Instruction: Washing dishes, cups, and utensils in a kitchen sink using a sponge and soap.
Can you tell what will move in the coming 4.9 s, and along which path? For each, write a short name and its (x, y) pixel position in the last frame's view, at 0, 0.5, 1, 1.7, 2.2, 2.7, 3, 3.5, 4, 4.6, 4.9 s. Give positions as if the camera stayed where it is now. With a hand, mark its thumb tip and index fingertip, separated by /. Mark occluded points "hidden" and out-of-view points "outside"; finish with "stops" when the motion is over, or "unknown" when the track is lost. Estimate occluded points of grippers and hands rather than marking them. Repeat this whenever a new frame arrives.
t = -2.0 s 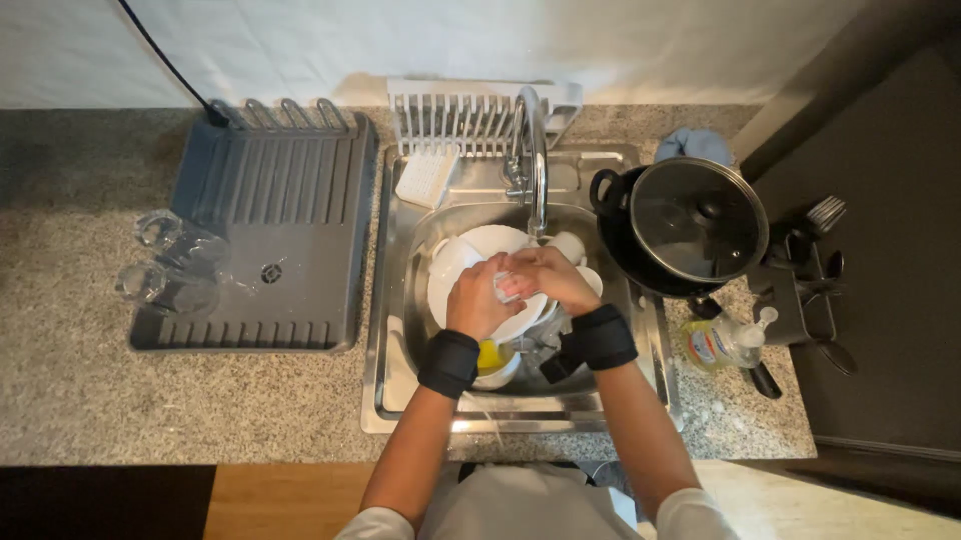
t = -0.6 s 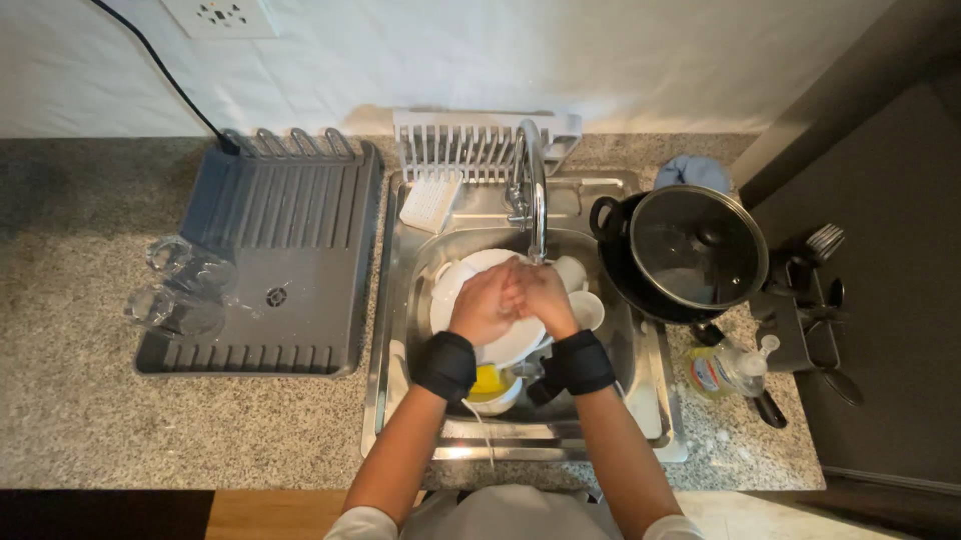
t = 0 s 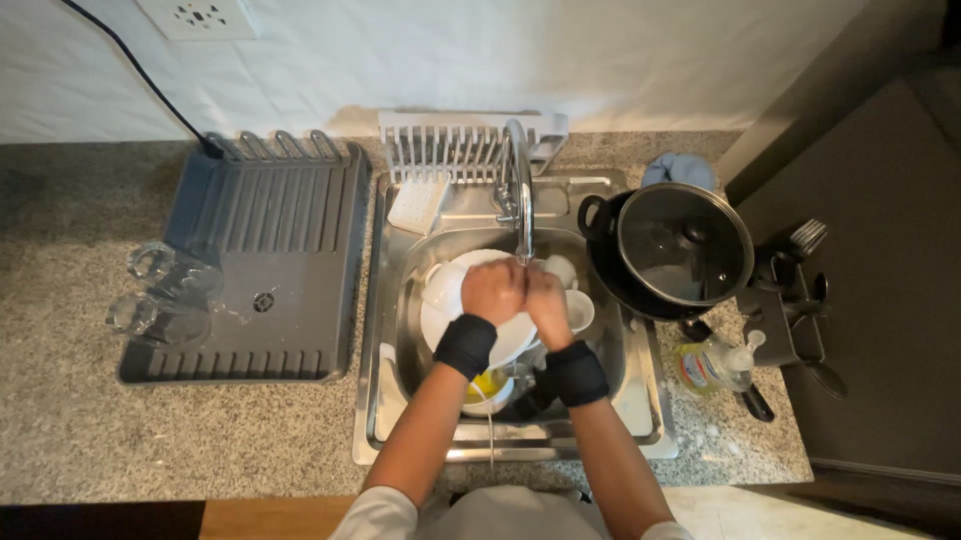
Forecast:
clear drinking glass: (521, 285) (515, 284) (494, 292) (490, 295) (493, 300) (493, 297) (494, 294) (514, 296) (527, 291) (508, 291) (490, 290)
left hand: (524, 277)/(515, 275) (512, 261)/(504, 279) (497, 279)/(489, 278) (492, 277)/(493, 286) (488, 283)/(486, 282) (497, 287)/(487, 284) (488, 282)/(488, 290) (508, 286)/(503, 287) (536, 285)/(525, 280) (498, 269)/(505, 303) (492, 276)/(482, 292)
right hand: (525, 275)/(527, 272) (547, 255)/(529, 281) (508, 257)/(506, 278) (507, 251)/(513, 285) (506, 251)/(510, 284) (507, 261)/(509, 278) (495, 270)/(502, 302) (527, 272)/(516, 296) (535, 266)/(528, 292) (518, 261)/(524, 285) (499, 257)/(499, 277)

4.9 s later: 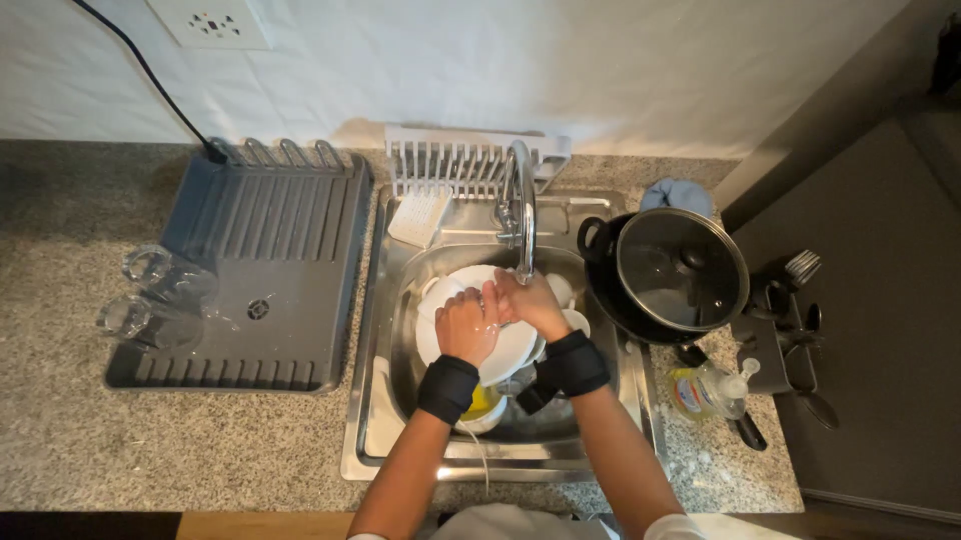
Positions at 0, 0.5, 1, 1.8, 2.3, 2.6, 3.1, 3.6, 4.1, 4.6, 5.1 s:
clear drinking glass: (488, 305) (495, 305) (523, 300) (474, 304) (496, 300) (471, 306) (265, 284) (225, 278) stops
clear drinking glass: hidden hidden hidden hidden hidden hidden (544, 371) (544, 371) (544, 371) (544, 371) (521, 365)
yellow sponge: (478, 401) (478, 401) (478, 401) (478, 401) (478, 401) (478, 401) (478, 401) (478, 401) (478, 401) (479, 392) (462, 365)
left hand: (491, 290)/(480, 306) (488, 293)/(474, 298) (528, 294)/(512, 298) (462, 284)/(460, 289) (503, 299)/(476, 277) (483, 306)/(456, 283) (280, 276)/(238, 252) (259, 274)/(196, 243) (462, 317)/(449, 305) (467, 382)/(468, 369) (481, 365)/(457, 351)
right hand: (498, 272)/(498, 291) (517, 292)/(507, 296) (551, 275)/(531, 294) (508, 266)/(493, 290) (532, 284)/(517, 289) (530, 288)/(513, 314) (517, 333)/(519, 347) (553, 331)/(551, 343) (563, 354)/(569, 352) (551, 369)/(554, 360) (554, 370)/(557, 364)

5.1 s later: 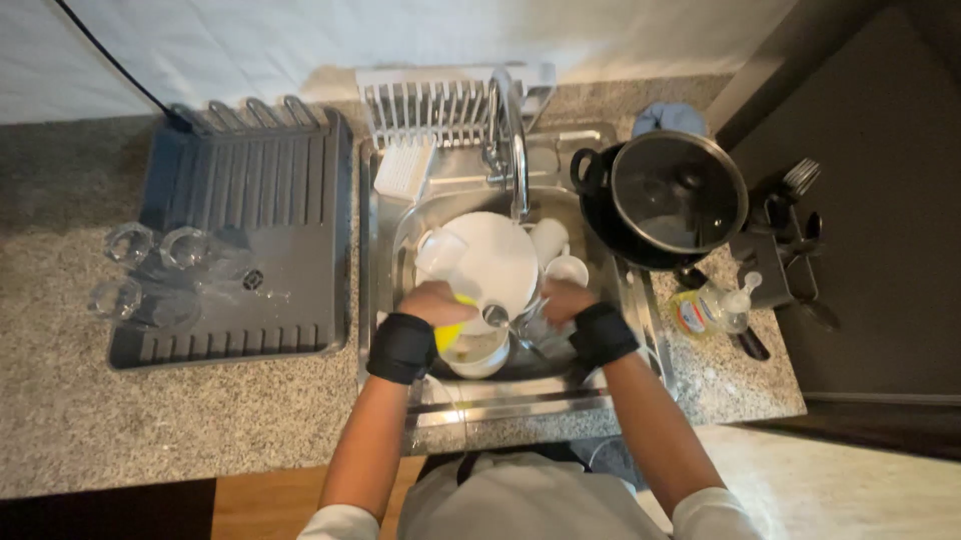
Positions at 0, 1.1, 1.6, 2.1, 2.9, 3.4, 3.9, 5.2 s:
clear drinking glass: (514, 316) (474, 304) (482, 286) (463, 289) (434, 293) (434, 293) (434, 293) (466, 304)
yellow sponge: (453, 321) (441, 291) (452, 255) (502, 252) (493, 288) (497, 293) (498, 279) (452, 249)
dish soap pump bottle: (709, 310) (709, 310) (709, 310) (709, 310) (578, 283) (552, 281) (631, 284) (705, 309)
left hand: (474, 320)/(449, 309) (466, 285)/(448, 262) (458, 256)/(458, 226) (495, 250)/(490, 221) (492, 248)/(509, 258) (484, 250)/(517, 268) (510, 279)/(514, 257) (477, 246)/(467, 225)
right hand: (548, 319)/(550, 313) (477, 289)/(479, 285) (495, 298)/(503, 291) (730, 353)/(796, 358) (583, 305)/(594, 273) (576, 288)/(553, 270) (619, 306)/(649, 292) (480, 309)/(485, 289)

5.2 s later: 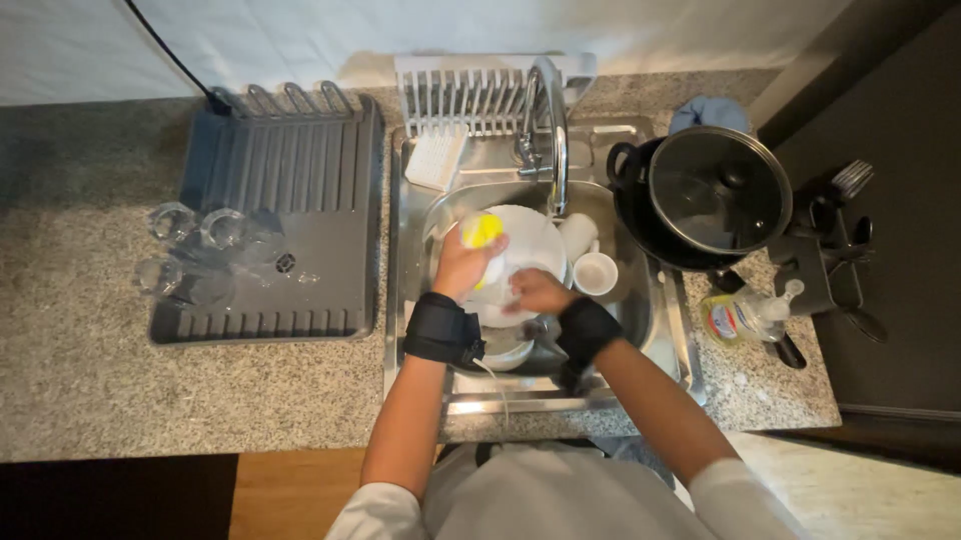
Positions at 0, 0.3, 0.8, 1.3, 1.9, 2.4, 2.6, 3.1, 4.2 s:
clear drinking glass: (493, 297) (490, 292) (506, 268) (497, 264) (514, 283) (516, 283) (508, 271) (505, 272) (521, 275)
yellow sponge: (482, 240) (487, 251) (474, 242) (480, 240) (468, 230) (466, 235) (494, 237) (480, 247) (498, 253)
left hand: (507, 238)/(497, 217) (487, 212)/(496, 226) (503, 245)/(493, 232) (501, 246)/(475, 216) (469, 239)/(451, 211) (484, 220)/(475, 217) (517, 243)/(487, 228) (502, 244)/(473, 233) (474, 220)/(467, 218)
right hand: (506, 303)/(511, 282) (506, 275)/(499, 277) (512, 252)/(505, 242) (514, 246)/(507, 246) (524, 264)/(497, 267) (519, 278)/(495, 276) (492, 294)/(495, 256) (493, 306)/(501, 256) (513, 307)/(529, 237)

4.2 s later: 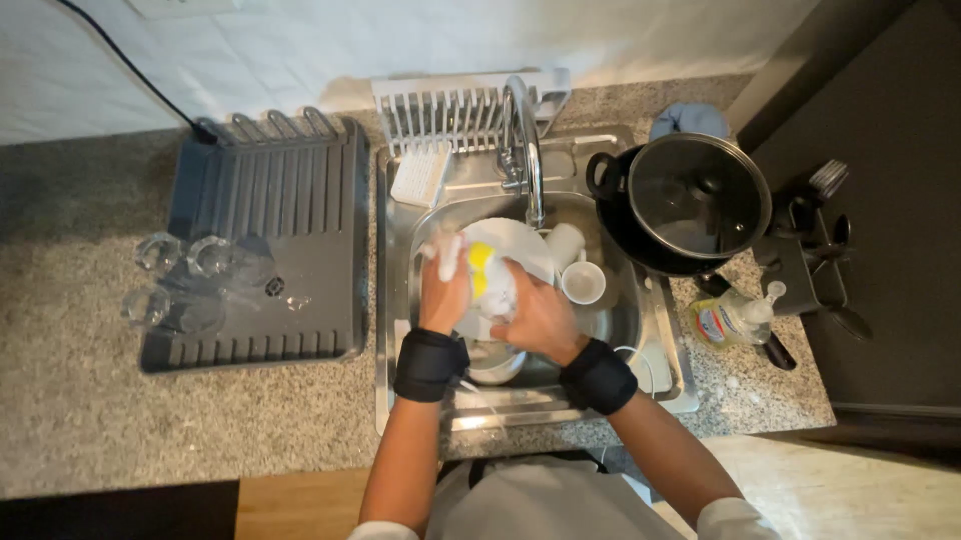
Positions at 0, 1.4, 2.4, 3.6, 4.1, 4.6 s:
clear drinking glass: (499, 293) (548, 299) (610, 275) (572, 305) (549, 303) (505, 308)
yellow sponge: (479, 270) (514, 277) (571, 291) (560, 277) (523, 274) (484, 273)
left hand: (453, 238)/(447, 236) (523, 259)/(512, 253) (582, 294)/(566, 257) (581, 296)/(556, 277) (545, 286)/(525, 275) (510, 280)/(490, 272)
right hand: (496, 323)/(508, 252) (569, 280)/(564, 278) (609, 282)/(585, 270) (561, 335)/(558, 296) (537, 336)/(531, 288) (496, 333)/(515, 280)

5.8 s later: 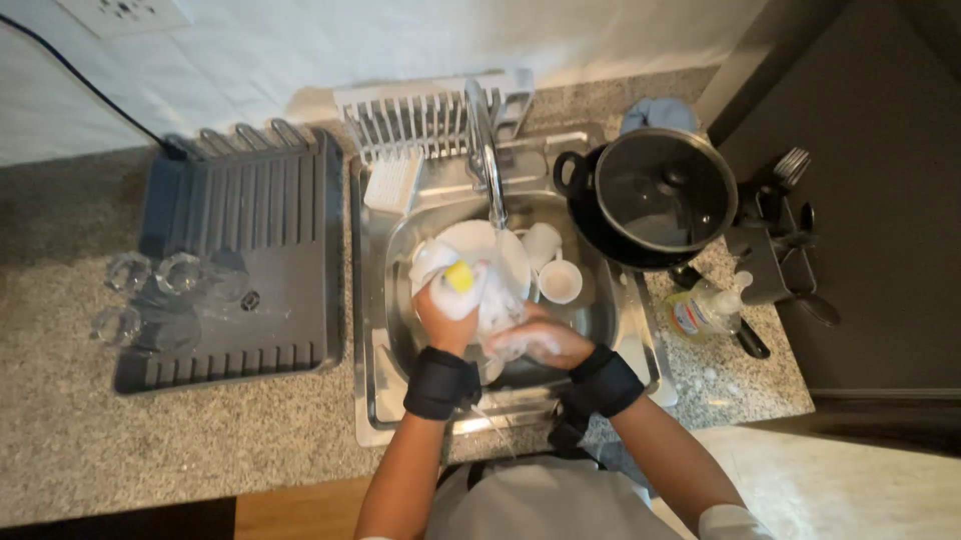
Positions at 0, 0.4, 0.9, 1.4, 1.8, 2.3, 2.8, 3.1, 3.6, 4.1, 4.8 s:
clear drinking glass: (500, 310) (501, 306) (510, 312) (514, 303) (521, 309) (528, 318) (524, 319) (518, 310) (512, 312) (514, 311) (513, 321)
yellow sponge: (458, 280) (471, 273) (482, 289) (496, 277) (504, 309) (510, 300) (501, 297) (491, 282) (478, 275) (478, 292) (492, 310)
left hand: (486, 274)/(469, 271) (498, 278)/(480, 268) (458, 263)/(473, 266) (477, 279)/(481, 259) (498, 297)/(504, 289) (520, 303)/(520, 288) (512, 301)/(509, 289) (509, 295)/(508, 286) (501, 286)/(498, 278) (502, 293)/(500, 286) (505, 312)/(502, 297)
right hand: (508, 350)/(497, 307) (486, 337)/(489, 284) (506, 350)/(500, 288) (507, 336)/(513, 287) (517, 347)/(505, 307) (534, 345)/(514, 318) (533, 339)/(516, 310) (520, 341)/(513, 302) (513, 345)/(512, 300) (522, 338)/(517, 297) (509, 359)/(500, 314)

